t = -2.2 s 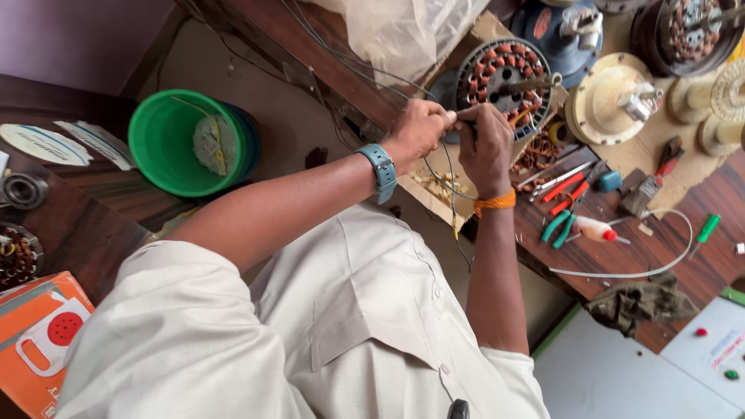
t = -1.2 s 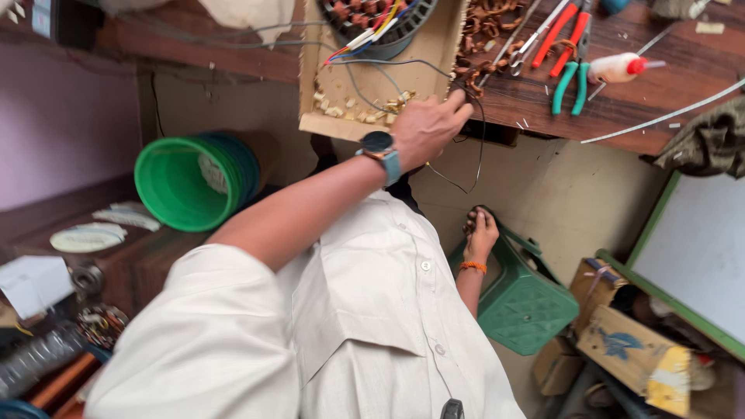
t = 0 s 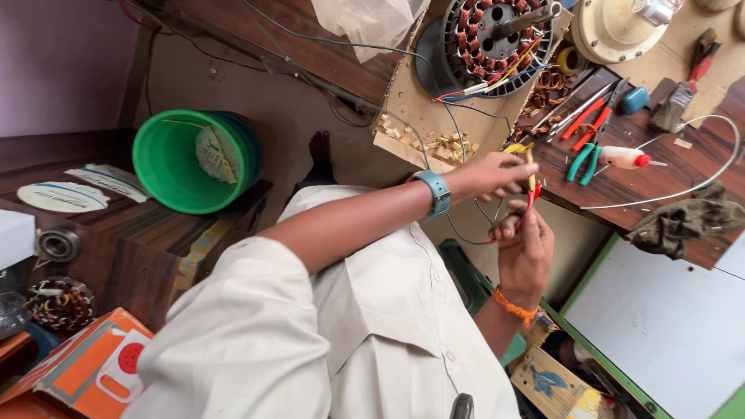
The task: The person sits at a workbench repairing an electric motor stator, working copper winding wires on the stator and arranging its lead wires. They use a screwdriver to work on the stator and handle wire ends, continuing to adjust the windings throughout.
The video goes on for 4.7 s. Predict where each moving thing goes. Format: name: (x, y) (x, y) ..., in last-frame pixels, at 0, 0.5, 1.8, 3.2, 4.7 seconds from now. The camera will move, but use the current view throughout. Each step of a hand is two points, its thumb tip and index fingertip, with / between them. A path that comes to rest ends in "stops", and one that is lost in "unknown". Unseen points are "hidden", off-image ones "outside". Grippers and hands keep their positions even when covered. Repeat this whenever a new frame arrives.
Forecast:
yellow-taped soldering probe with cable: (532, 184) (538, 220) (558, 173) (582, 52) (579, 105)
left hand: (534, 166)/(530, 170) (521, 243)/(513, 242) (538, 34)/(543, 9) (566, 47)/(544, 43) (538, 55)/(535, 59)
right hand: (533, 216)/(514, 205) (565, 241)/(556, 215) (568, 147)/(561, 154) (558, 37)/(557, 43) (609, 82)/(596, 80)

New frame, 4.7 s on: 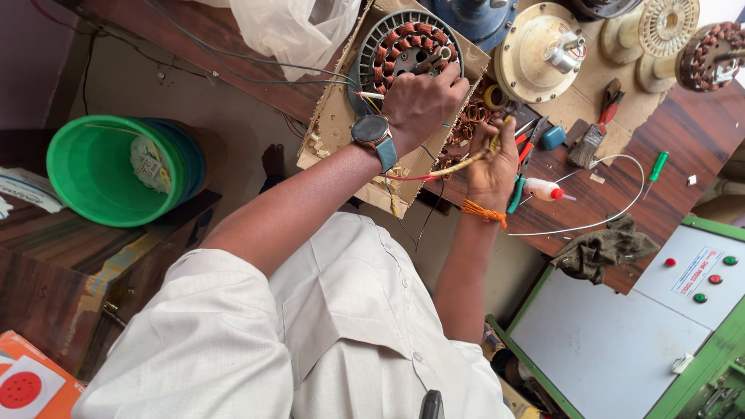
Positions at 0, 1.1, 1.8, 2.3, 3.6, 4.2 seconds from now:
yellow-taped soldering probe with cable: (496, 137) (465, 115) (465, 108) stops
left hand: (451, 89)/(448, 93) (456, 100)/(451, 89) (459, 94)/(451, 92) (463, 102)/(452, 93) stops
right hand: (520, 119)/(509, 116) (474, 109)/(471, 112) (474, 107)/(469, 110) stops

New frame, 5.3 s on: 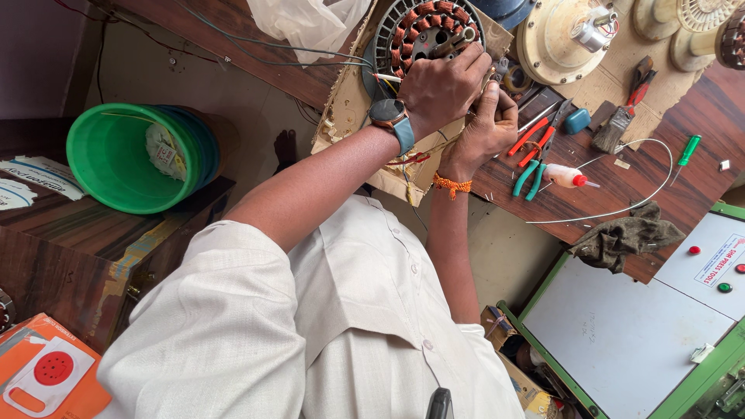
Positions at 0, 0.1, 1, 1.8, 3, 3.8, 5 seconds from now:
yellow-taped soldering probe with cable: (489, 88) (489, 88) (490, 88) (489, 87) (494, 89) (487, 107) (476, 114)
left hand: (487, 83)/(477, 68) (486, 82)/(478, 67) (487, 80)/(478, 67) (486, 82)/(475, 68) (487, 82)/(481, 68) (458, 86)/(474, 66) (469, 86)/(466, 75)
right hand: (495, 86)/(490, 89) (495, 86)/(490, 89) (497, 86)/(490, 90) (496, 87)/(489, 90) (502, 86)/(494, 89) (510, 88)/(505, 84) (490, 102)/(486, 97)

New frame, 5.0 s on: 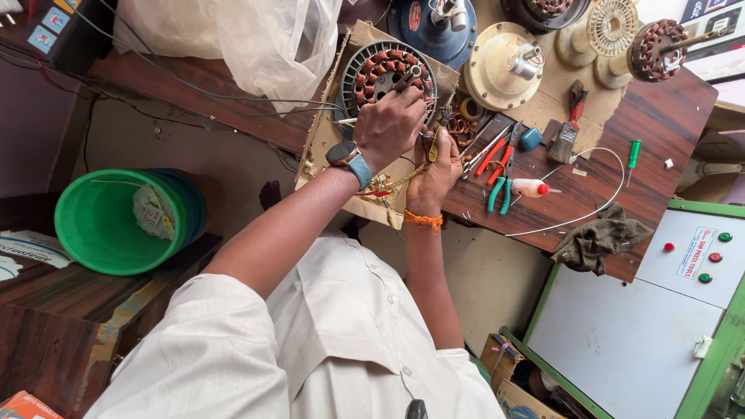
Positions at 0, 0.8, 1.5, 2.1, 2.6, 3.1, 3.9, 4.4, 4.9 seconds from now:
left hand: (425, 117)/(421, 109) (423, 123)/(419, 115) (422, 120)/(416, 117) (421, 121)/(416, 114) (421, 120)/(417, 114) (423, 119)/(418, 114) (422, 120)/(418, 113) (422, 119)/(419, 112) (420, 137)/(419, 115)

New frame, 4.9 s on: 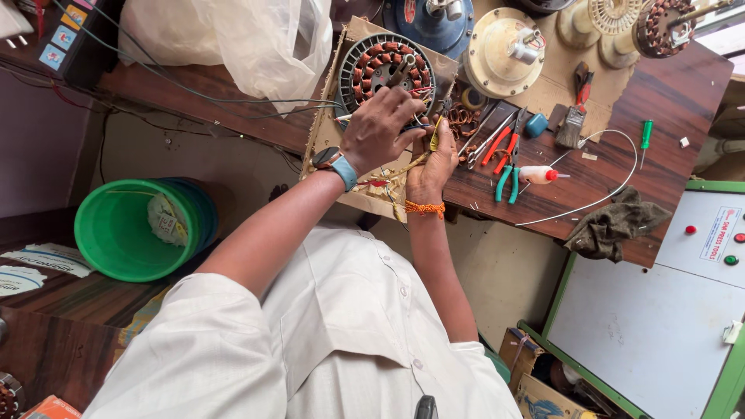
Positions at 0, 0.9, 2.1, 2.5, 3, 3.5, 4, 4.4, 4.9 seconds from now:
left hand: (421, 129)/(419, 107) (411, 115)/(408, 115) (420, 128)/(412, 125) (421, 125)/(413, 124) stops
right hand: (450, 115)/(441, 110) (439, 123)/(435, 124) (439, 135)/(433, 137) (440, 132)/(435, 135) stops

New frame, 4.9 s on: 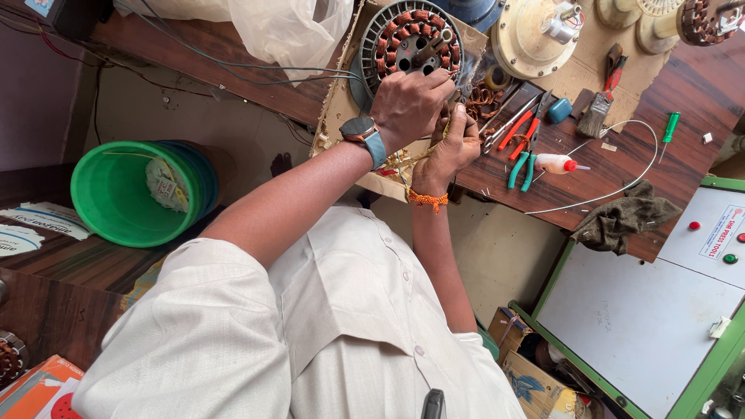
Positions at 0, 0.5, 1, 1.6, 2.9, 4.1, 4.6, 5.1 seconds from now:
yellow-taped soldering probe with cable: (451, 119) (450, 120) (449, 121) (448, 122) (447, 121) (448, 120) (451, 133) (459, 149)
left hand: (444, 101)/(439, 97) (445, 100)/(439, 97) (444, 103)/(442, 98) (443, 104)/(439, 100) (441, 105)/(441, 96) (443, 108)/(441, 99) (441, 99)/(445, 85) (386, 154)/(383, 152)
right hand: (463, 106)/(455, 113) (461, 106)/(454, 113) (461, 110)/(452, 114) (459, 112)/(450, 116) (457, 112)/(448, 116) (457, 111)/(448, 113) (467, 120)/(458, 123) (462, 128)/(457, 128)

